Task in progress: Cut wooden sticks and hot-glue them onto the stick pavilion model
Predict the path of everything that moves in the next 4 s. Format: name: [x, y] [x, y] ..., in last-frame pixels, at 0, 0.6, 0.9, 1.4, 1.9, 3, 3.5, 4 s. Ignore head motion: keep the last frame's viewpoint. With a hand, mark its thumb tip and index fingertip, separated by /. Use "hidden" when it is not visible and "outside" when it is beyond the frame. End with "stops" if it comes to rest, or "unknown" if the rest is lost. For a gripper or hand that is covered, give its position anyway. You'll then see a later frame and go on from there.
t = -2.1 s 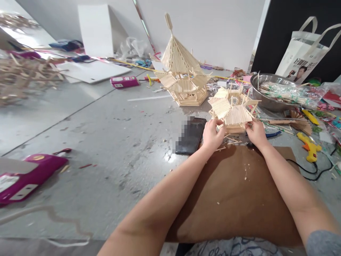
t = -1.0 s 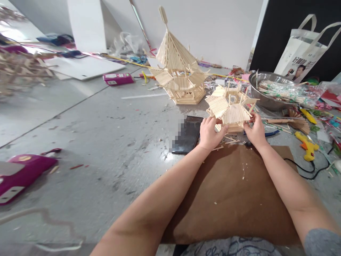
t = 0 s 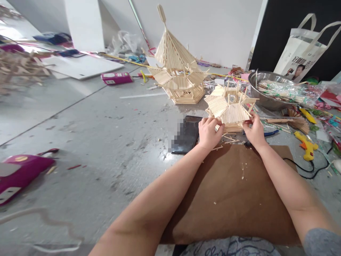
left hand: [222, 125]/[220, 128] [218, 124]/[218, 126] [217, 123]/[217, 124] [216, 124]/[218, 121] [216, 125]/[218, 118] [216, 121]/[216, 122] [216, 121]/[215, 121] [215, 123]/[211, 117]
right hand: [243, 123]/[248, 114] [242, 124]/[245, 115] [241, 124]/[244, 115] [253, 116]/[256, 106] [250, 113]/[251, 108] [241, 129]/[242, 119] [246, 125]/[247, 122] [261, 121]/[260, 118]

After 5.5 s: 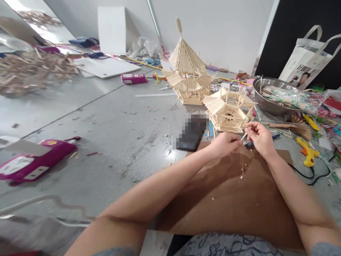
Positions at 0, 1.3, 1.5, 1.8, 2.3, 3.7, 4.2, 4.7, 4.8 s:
yellow hot glue gun: [309, 151] [309, 151] [309, 151] [309, 151] [309, 151] [310, 150] [317, 119] [280, 115] [276, 118]
short wooden stick: [244, 137] [230, 114] [230, 114] [230, 115] [231, 114] [230, 114] [234, 119] [233, 123] [233, 124]
left hand: [243, 144]/[237, 151] [232, 120]/[232, 124] [232, 120]/[233, 123] [233, 120]/[233, 124] [233, 119]/[232, 124] [232, 118]/[230, 124] [234, 126]/[232, 133] [231, 129]/[231, 132] [230, 129]/[230, 132]
right hand: [245, 129]/[246, 126] [243, 134]/[241, 133] [242, 134]/[241, 134] [242, 134]/[240, 134] [264, 123]/[262, 122] [306, 154]/[313, 160] [304, 129]/[303, 124] [268, 126]/[267, 123] [265, 128]/[266, 125]

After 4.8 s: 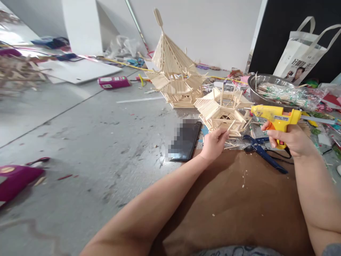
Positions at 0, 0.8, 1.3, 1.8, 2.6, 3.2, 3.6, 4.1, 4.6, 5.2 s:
yellow hot glue gun: [277, 119] [269, 128] [269, 127] [267, 129] [253, 130] [251, 130] [251, 129] [250, 129] [251, 129] [260, 127]
short wooden stick: [230, 127] [232, 126] [232, 126] [232, 125] [224, 120] [224, 119] [224, 119] [224, 119] [224, 119] [227, 118]
right hand: [267, 132]/[267, 128] [260, 134]/[265, 138] [260, 134]/[264, 136] [257, 137]/[264, 142] [243, 138]/[250, 146] [241, 138]/[251, 149] [241, 137]/[251, 149] [240, 137]/[251, 149] [241, 137]/[252, 149] [250, 135]/[255, 142]

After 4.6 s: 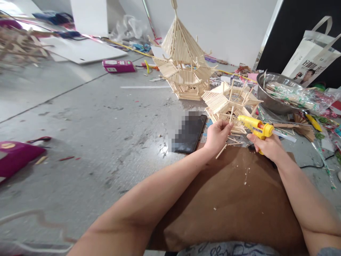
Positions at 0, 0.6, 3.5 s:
yellow hot glue gun: [258, 127] [268, 126] [257, 116]
left hand: [232, 123]/[229, 130] [236, 123]/[231, 130] [237, 118]/[233, 126]
right hand: [247, 135]/[257, 148] [257, 133]/[261, 141] [248, 122]/[249, 124]

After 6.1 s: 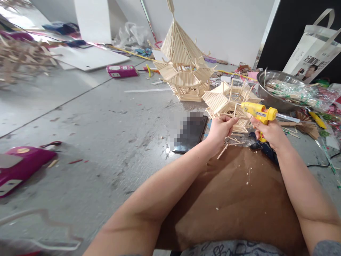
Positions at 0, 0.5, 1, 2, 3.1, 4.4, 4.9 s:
yellow hot glue gun: [260, 114] [259, 114] [260, 114] [284, 111] [287, 114] [276, 119] [276, 119]
short wooden stick: [223, 151] [223, 151] [223, 151] hidden [239, 124] [233, 114] [233, 114]
left hand: [239, 117]/[229, 126] [239, 117]/[229, 126] [239, 118]/[232, 125] [226, 152]/[221, 151] [238, 135]/[236, 138] [229, 122]/[230, 124] [229, 122]/[229, 124]
right hand: [251, 119]/[253, 122] [250, 119]/[251, 122] [251, 119]/[252, 122] [273, 114]/[273, 117] [280, 119]/[275, 121] [269, 124]/[269, 130] [268, 125]/[270, 131]

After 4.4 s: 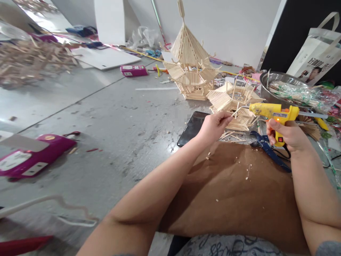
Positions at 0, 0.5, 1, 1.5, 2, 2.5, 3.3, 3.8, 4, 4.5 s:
yellow hot glue gun: [275, 117] [275, 117] [275, 117] [273, 117] [273, 115] [273, 115] [272, 115] [270, 115] [270, 115] [257, 120]
right hand: [268, 121]/[269, 128] [267, 122]/[270, 129] [266, 122]/[268, 127] [264, 123]/[268, 130] [264, 120]/[264, 120] [264, 120]/[264, 121] [263, 119]/[263, 121] [262, 120]/[263, 122] [261, 120]/[261, 121] [249, 130]/[254, 133]

